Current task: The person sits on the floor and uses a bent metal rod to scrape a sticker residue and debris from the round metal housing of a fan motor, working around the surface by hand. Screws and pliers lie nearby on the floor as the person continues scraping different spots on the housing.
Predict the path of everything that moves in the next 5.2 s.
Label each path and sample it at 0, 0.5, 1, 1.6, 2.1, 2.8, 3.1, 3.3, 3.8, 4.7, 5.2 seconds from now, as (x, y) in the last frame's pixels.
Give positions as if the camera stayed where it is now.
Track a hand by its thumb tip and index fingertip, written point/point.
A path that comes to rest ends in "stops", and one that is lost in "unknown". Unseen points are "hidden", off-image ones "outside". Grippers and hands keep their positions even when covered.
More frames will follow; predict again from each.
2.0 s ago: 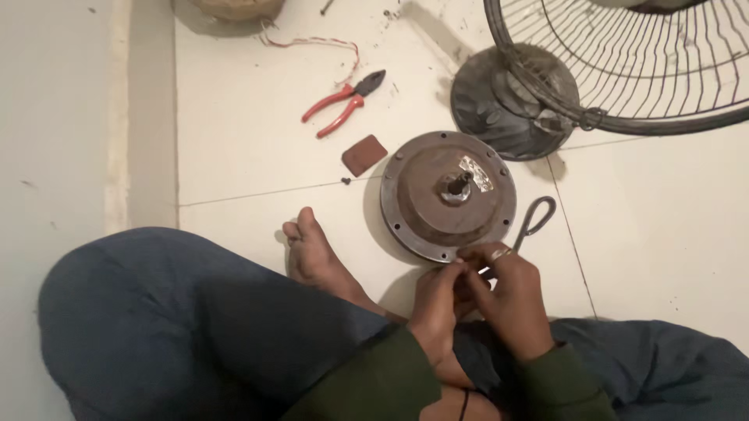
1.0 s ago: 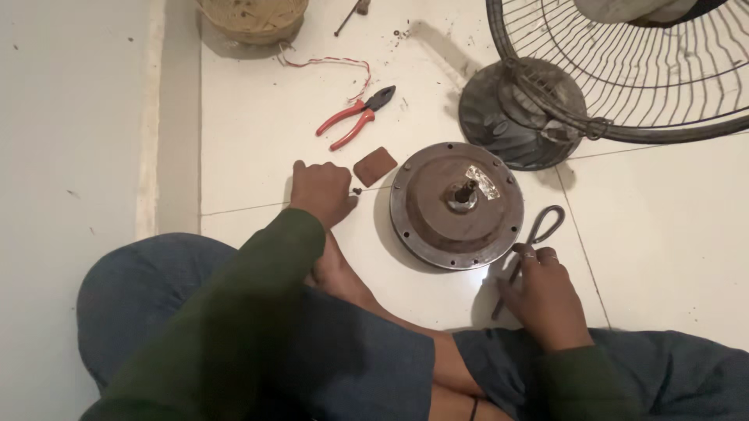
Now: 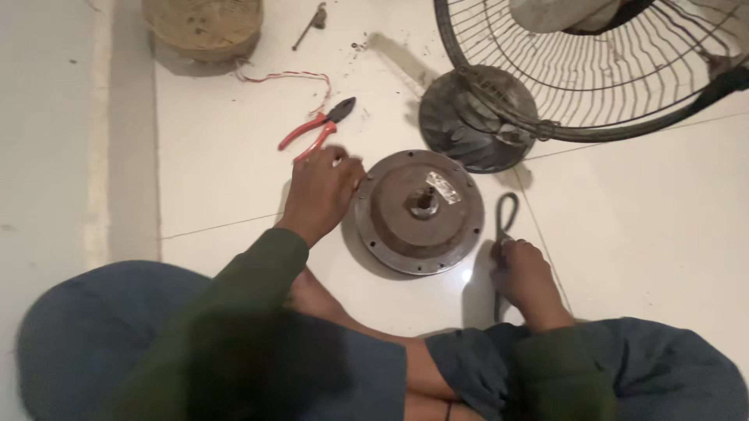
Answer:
bent metal rod with loop handle: (500, 248) (503, 238) (541, 228) (567, 224) (530, 235) (499, 227) (499, 230) (498, 230) (490, 219) stops
round brown fan motor housing: (419, 213) (417, 196) (424, 215) (421, 210) (425, 211) (418, 203) stops
left hand: (358, 178)/(364, 165) (427, 191)/(425, 161) (448, 206)/(437, 186) (446, 191)/(441, 189) (450, 199)/(446, 183) (477, 232)/(497, 220) (491, 240)/(501, 223) (490, 237)/(500, 221) (478, 224)/(489, 207) (465, 221)/(480, 207) (469, 229)/(478, 212)
right hand: (495, 268)/(497, 256) (496, 261)/(511, 244) (515, 237)/(518, 230) (507, 225)/(516, 227) (485, 238)/(497, 238) (473, 232)/(482, 231) (482, 234)/(487, 242) (478, 238)/(489, 244) (464, 241)/(476, 234) (460, 250)/(467, 241) (465, 252)/(466, 243)

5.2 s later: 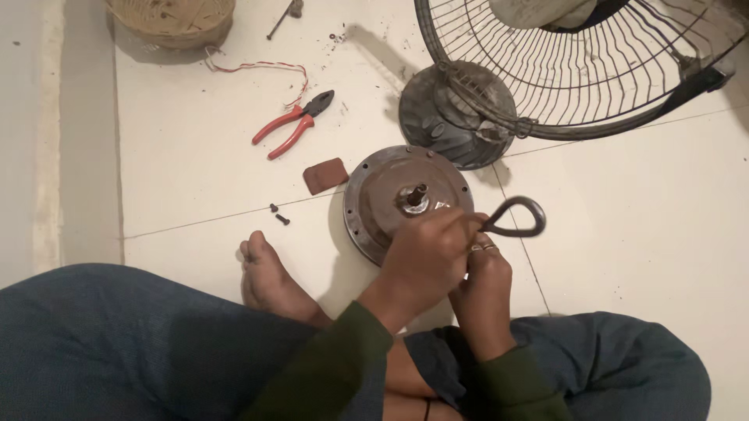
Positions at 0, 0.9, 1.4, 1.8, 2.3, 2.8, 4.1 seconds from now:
bent metal rod with loop handle: (485, 227) (479, 232) (492, 229) (537, 223) (490, 201) (546, 202) (485, 144)
left hand: (469, 242)/(481, 223) (480, 235)/(491, 229) (497, 249)/(514, 222) (588, 261)/(542, 266) (550, 196)/(517, 224) (595, 224)/(523, 222) (520, 127)/(513, 155)
right hand: (457, 264)/(459, 253) (450, 261)/(455, 246) (450, 252)/(453, 248) (451, 253)/(456, 240) (455, 244)/(461, 234) (468, 248)/(475, 226) (459, 243)/(468, 225)

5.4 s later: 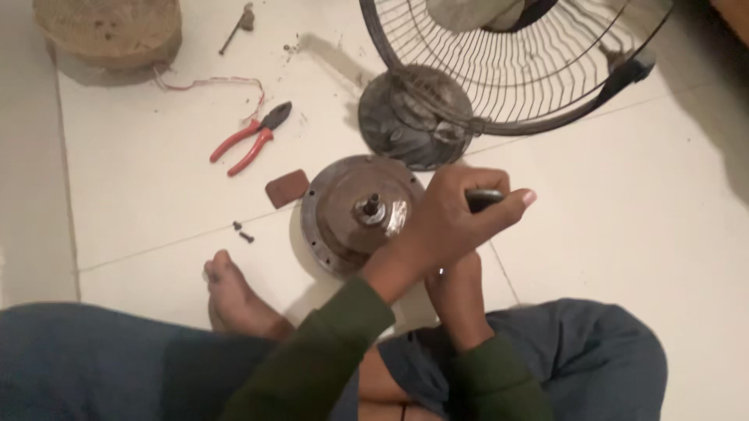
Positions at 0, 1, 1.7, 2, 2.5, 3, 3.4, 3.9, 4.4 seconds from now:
bent metal rod with loop handle: (480, 201) (492, 205) (482, 196) (497, 207) (479, 194) (489, 190) (504, 197) (524, 214) (517, 173)
left hand: (526, 198)/(482, 216) (530, 172)/(506, 195) (502, 161)/(488, 198) (517, 186)/(495, 209) (520, 179)/(486, 206) (536, 174)/(489, 206) (549, 176)/(502, 205) (557, 209)/(521, 216) (564, 194)/(516, 207)
right hand: (427, 257)/(430, 238) (426, 237)/(434, 231) (434, 230)/(456, 240) (472, 219)/(501, 220) (430, 237)/(435, 231) (428, 242)/(440, 222) (432, 245)/(424, 228) (423, 238)/(428, 234) (428, 243)/(435, 242)

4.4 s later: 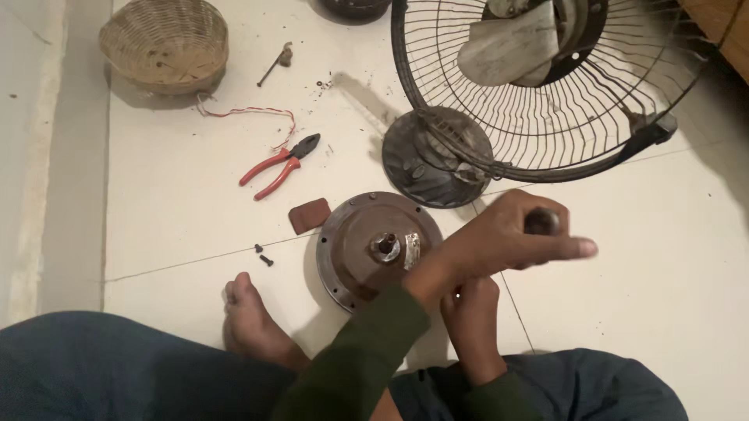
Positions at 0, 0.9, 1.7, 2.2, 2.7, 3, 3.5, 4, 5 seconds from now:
bent metal rod with loop handle: (536, 225) (507, 294) (466, 280) (458, 285) (447, 294) (430, 303) (425, 299) (420, 277) (407, 232)
round brown fan motor housing: (380, 255) (380, 255) (376, 249) (373, 250) (355, 257) stops
left hand: (584, 252)/(536, 260) (480, 292)/(472, 243) (390, 253)/(401, 217) (390, 254)/(401, 216) (426, 267)/(440, 243) (444, 283)/(460, 279) (454, 313)/(474, 264) (455, 238)/(453, 259) (472, 226)/(437, 201)
right hand: (444, 284)/(452, 284) (485, 282)/(500, 264) (451, 269)/(459, 277) (441, 273)/(452, 278) (437, 284)/(443, 281) (440, 291)/(449, 288) (435, 284)/(444, 275) (434, 277)/(444, 265) (425, 278)/(429, 270)

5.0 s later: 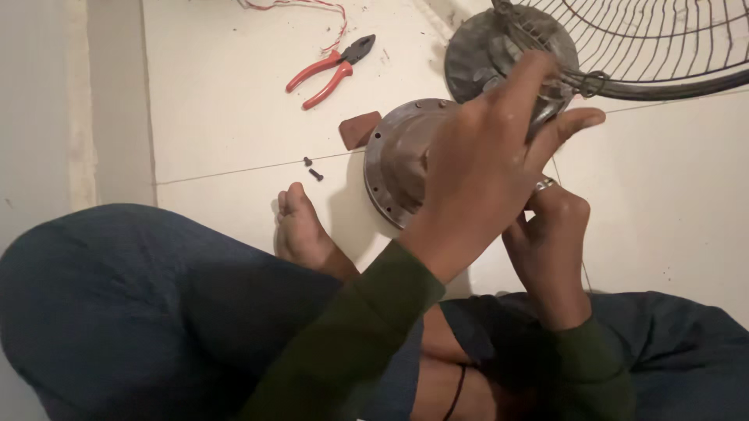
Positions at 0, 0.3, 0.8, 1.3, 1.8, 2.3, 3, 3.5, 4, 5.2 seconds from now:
bent metal rod with loop handle: (542, 117) (577, 166) (626, 173) (626, 180) (538, 222) (516, 206) (516, 206) (514, 210) (626, 190) (578, 211)
round brown fan motor housing: (431, 167) (431, 167) (437, 166) (440, 170) (449, 179) (438, 173) stops
left hand: (606, 127)/(554, 97) (556, 173)/(572, 147) (487, 207)/(495, 200) (494, 210)/(496, 204) (467, 182)/(453, 131) (455, 165)/(445, 138) (463, 166)/(462, 133) (480, 240)/(483, 221) (478, 228)/(488, 212) (460, 233)/(475, 222)
right hand: (501, 202)/(508, 193) (538, 181)/(543, 172) (571, 181)/(562, 184) (560, 192)/(552, 198) (510, 218)/(525, 220) (484, 211)/(503, 208) (498, 226)/(503, 214) (501, 201)/(515, 200) (576, 192)/(592, 175) (529, 204)/(550, 187)

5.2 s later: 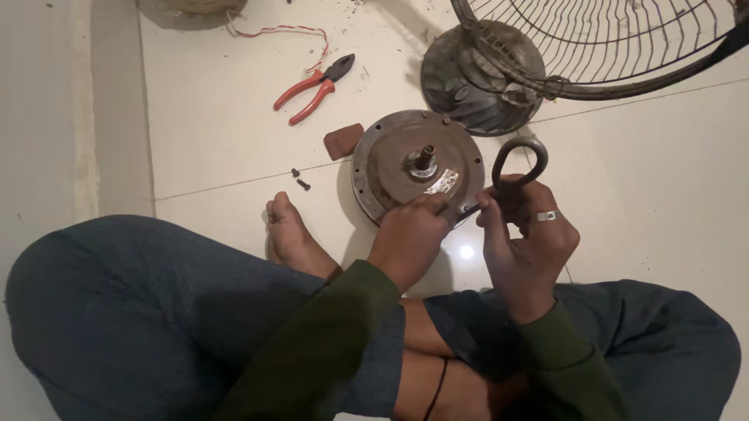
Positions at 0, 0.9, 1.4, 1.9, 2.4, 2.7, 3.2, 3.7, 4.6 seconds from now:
bent metal rod with loop handle: (501, 189) (510, 190) (498, 185) (498, 183) (491, 189) (493, 185) (507, 178) (593, 183) (607, 193)
left hand: (436, 228)/(449, 217) (466, 219)/(480, 204) (459, 217)/(474, 203) (471, 217)/(474, 204) (477, 222)/(474, 207) (477, 221)/(467, 207) (455, 224)/(463, 207) (446, 230)/(457, 227) (457, 233)/(466, 218)
right hand: (488, 194)/(504, 178) (487, 192)/(491, 174) (482, 193)/(482, 152) (489, 172)/(507, 167) (495, 180)/(532, 142) (501, 182)/(573, 124) (518, 181)/(539, 134) (607, 189)/(651, 150) (590, 182)/(628, 159)

